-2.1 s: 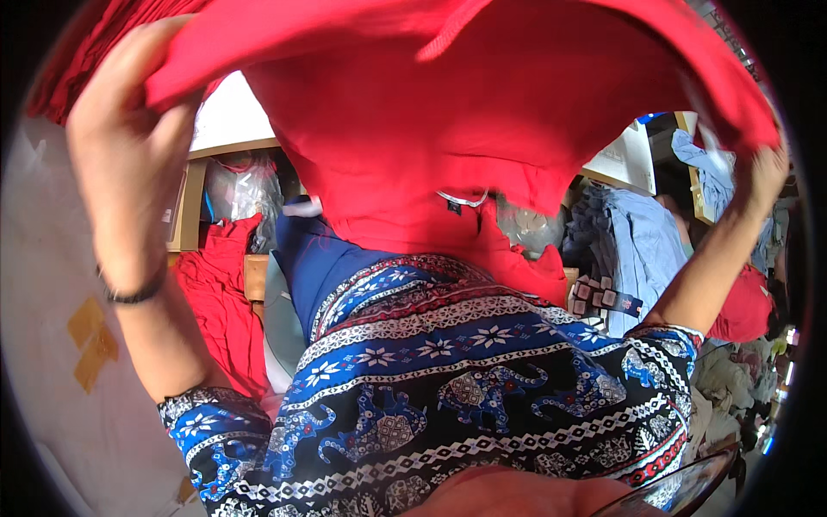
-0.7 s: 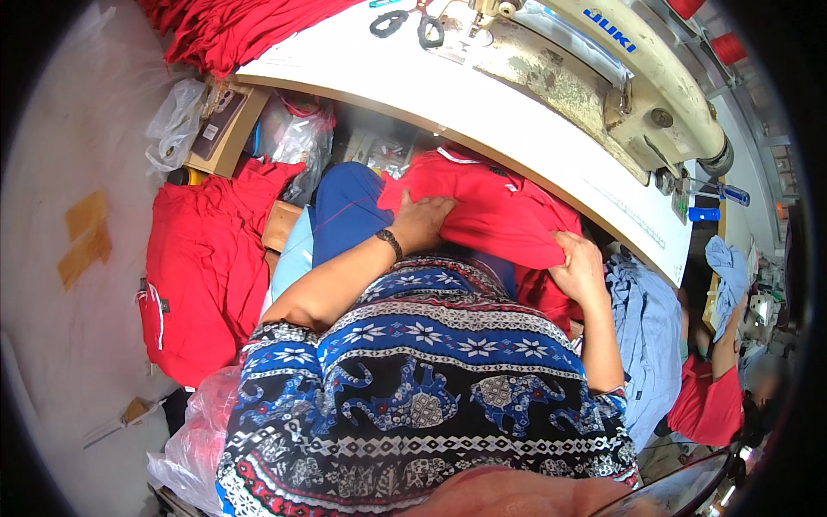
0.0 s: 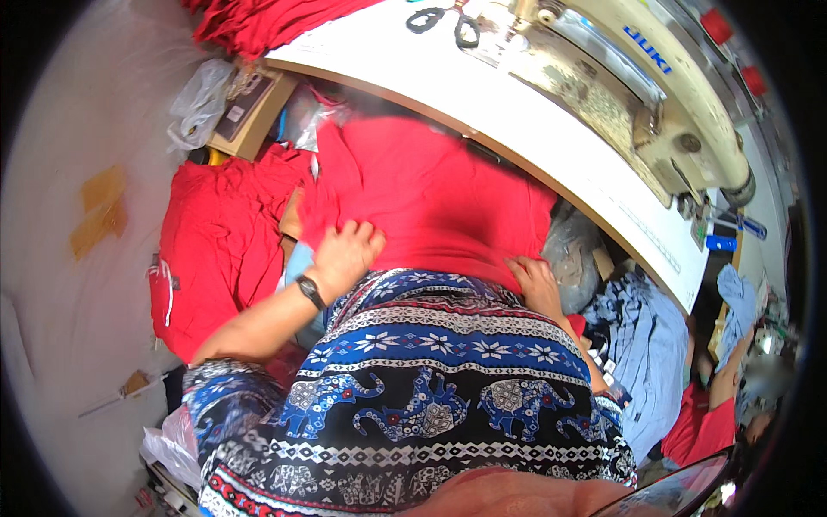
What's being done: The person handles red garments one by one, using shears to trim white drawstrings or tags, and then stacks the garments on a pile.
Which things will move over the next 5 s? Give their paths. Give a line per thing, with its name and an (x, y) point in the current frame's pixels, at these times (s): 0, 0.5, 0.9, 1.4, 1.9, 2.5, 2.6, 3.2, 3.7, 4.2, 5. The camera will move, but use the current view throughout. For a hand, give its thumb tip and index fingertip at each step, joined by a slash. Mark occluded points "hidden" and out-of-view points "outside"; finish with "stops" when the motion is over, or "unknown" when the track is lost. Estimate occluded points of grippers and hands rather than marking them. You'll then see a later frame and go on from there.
red T-shirt with white neck tape: (424, 200) (498, 201) stops
red T-shirt with white neck tape: (222, 239) (222, 239) (210, 253) (216, 265) (227, 248) (255, 236) (314, 199) (323, 205) (343, 198) (365, 193) (321, 211)
left hand: (367, 243)/(381, 225) (294, 209)/(284, 194) (203, 230)/(202, 230) (273, 202)/(271, 204) (215, 256)/(205, 259) (372, 233)/(361, 226) (356, 246)/(349, 235) (382, 245)/(388, 211) (408, 219)/(414, 209) (404, 236)/(413, 234) (395, 222)/(399, 215)
right hand: (526, 287)/(513, 264) (560, 294)/(553, 271) (531, 233)/(524, 211) (459, 211)/(445, 197) (500, 214)/(491, 199) (437, 183)/(411, 172) (485, 175)/(460, 163) (427, 204)/(420, 194) (422, 218)/(415, 214) (465, 192)/(466, 185) (406, 167)/(389, 169)

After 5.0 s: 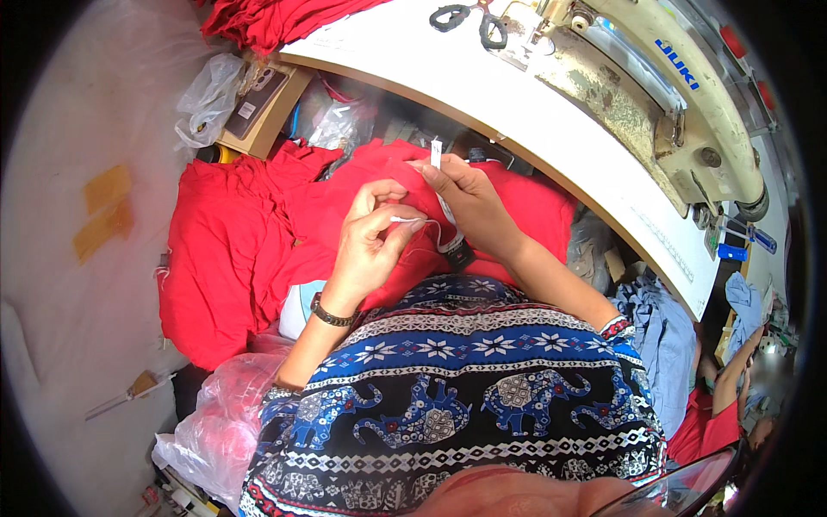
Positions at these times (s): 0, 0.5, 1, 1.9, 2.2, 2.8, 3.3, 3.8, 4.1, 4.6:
red T-shirt with white neck tape: (339, 213) (336, 214) (316, 205) (313, 228) (296, 241) (325, 228) (335, 227) (335, 226) (337, 225) (345, 208)
left hand: (414, 227)/(419, 220) (416, 222)/(421, 214) (389, 229)/(380, 212) (412, 208)/(399, 195) (427, 204)/(402, 179) (419, 197)/(393, 176) (412, 196)/(403, 172) (421, 195)/(424, 182) (414, 187)/(422, 183) (426, 193)/(434, 191)
right hand: (427, 171)/(409, 173) (417, 197)/(388, 190) (431, 240)/(413, 235) (405, 246)/(387, 174) (419, 213)/(404, 181) (428, 215)/(419, 189) (435, 203)/(431, 200) stops

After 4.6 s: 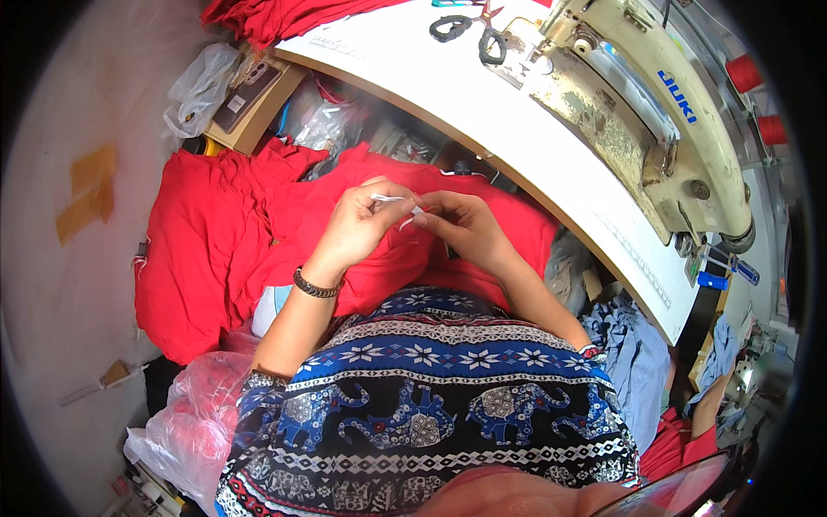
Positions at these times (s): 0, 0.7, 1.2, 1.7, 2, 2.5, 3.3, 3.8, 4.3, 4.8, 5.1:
red T-shirt with white neck tape: (326, 213) (378, 239) (354, 232) (338, 215) (340, 215) (363, 234) (323, 223) (323, 169) (447, 79) (423, 245) (428, 224)
black-handled shears: (478, 26) (482, 41) (350, 121) (359, 252) (365, 250) (352, 136) (438, 28) stops
left hand: (409, 205)/(417, 203) (467, 50)/(458, 35) (318, 165)/(321, 151) (334, 291)/(328, 266) (344, 283)/(338, 264) (356, 177)/(349, 165) (392, 261)/(371, 256) (210, 221)/(175, 173) unknown
right hand: (419, 215)/(413, 212) (435, 216)/(427, 214) (437, 208)/(427, 207) (420, 214)/(410, 212) (417, 222)/(408, 220) (440, 211)/(426, 193) (428, 201)/(413, 193) (521, 130)/(511, 95) (770, 144)/(765, 130) (645, 252)/(649, 241) (515, 297)/(516, 272)

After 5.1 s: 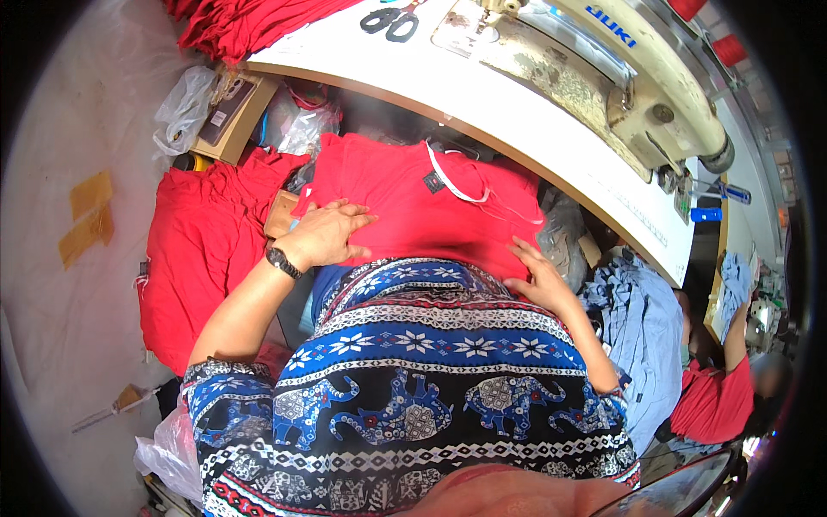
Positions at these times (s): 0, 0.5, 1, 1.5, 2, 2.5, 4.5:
red T-shirt with white neck tape: (420, 207) (501, 189) stops
red T-shirt with white neck tape: (200, 252) (200, 252) (200, 252) (184, 257) (169, 265) (128, 269) (354, 218)
left hand: (360, 247)/(367, 215) (337, 238)/(361, 211) (232, 260)/(212, 245) (156, 254)/(156, 261) (133, 251)/(143, 246) (78, 268)/(89, 253) (322, 254)/(307, 240)
right hand: (515, 272)/(513, 246) (556, 267)/(546, 263) (535, 219)/(531, 207) (504, 195)/(493, 181) (419, 197)/(405, 182) (437, 185)/(424, 177) (420, 228)/(417, 212)

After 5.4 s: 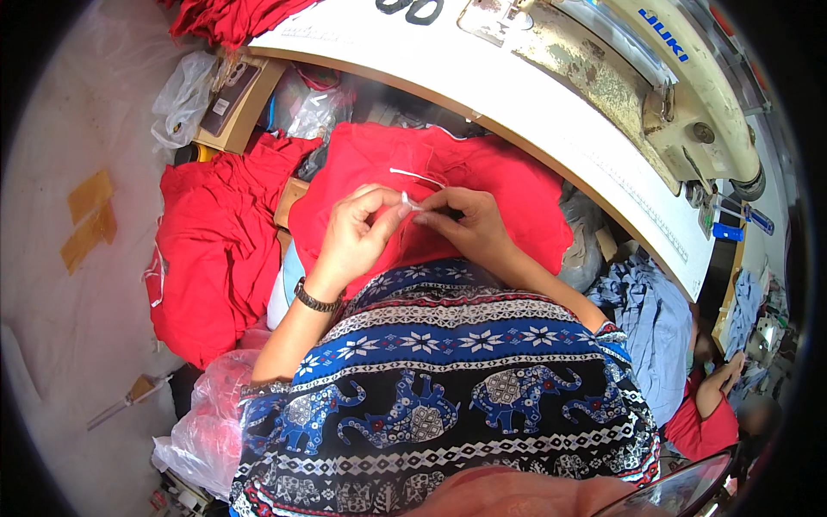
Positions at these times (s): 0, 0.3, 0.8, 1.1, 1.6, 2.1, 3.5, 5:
red T-shirt with white neck tape: (368, 187) (379, 190) (375, 183) (369, 184) (377, 181) (392, 202) (392, 208) (404, 212)
left hand: (403, 214)/(404, 208) (401, 241)/(410, 237) (396, 210)/(400, 201) (397, 227)/(396, 213) (388, 219)/(370, 218) (359, 187)/(322, 166) (399, 184)/(376, 164) (406, 189)/(385, 140)
right hand: (422, 218)/(420, 209) (462, 181)/(465, 179) (417, 197)/(418, 197) (418, 221)/(416, 213) (418, 223)/(415, 215) (443, 216)/(445, 199) (418, 199)/(405, 175) (426, 194)/(419, 192)

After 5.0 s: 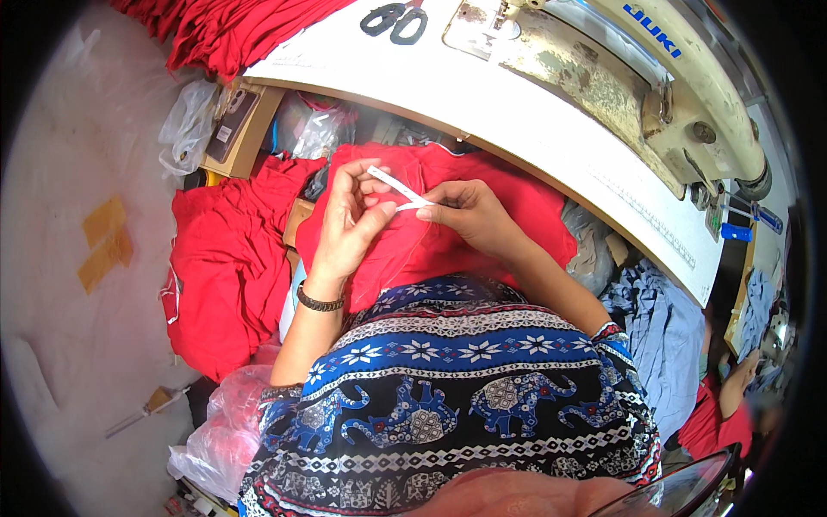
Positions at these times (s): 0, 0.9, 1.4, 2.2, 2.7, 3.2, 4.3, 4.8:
red T-shirt with white neck tape: (401, 233) (391, 239) (388, 243) (371, 236) (369, 239) (370, 234) (376, 245) (379, 231)
black-handled shears: (402, 17) (402, 17) (402, 17) (400, 11) (389, 34) (334, 247) (294, 190) (389, 27)
left hand: (400, 212)/(379, 163) (400, 224)/(390, 223) (397, 210)/(385, 206) (402, 29)/(380, 10) (384, 56)/(373, 42) (322, 282)/(317, 262) (333, 223)/(332, 203) (403, 61)/(378, 48)
right hand: (421, 214)/(415, 212) (420, 221)/(414, 221) (420, 216)/(420, 222) (428, 205)/(419, 205) (430, 203)/(420, 201) (424, 195)/(414, 193) (421, 204)/(414, 191) (444, 223)/(445, 201)

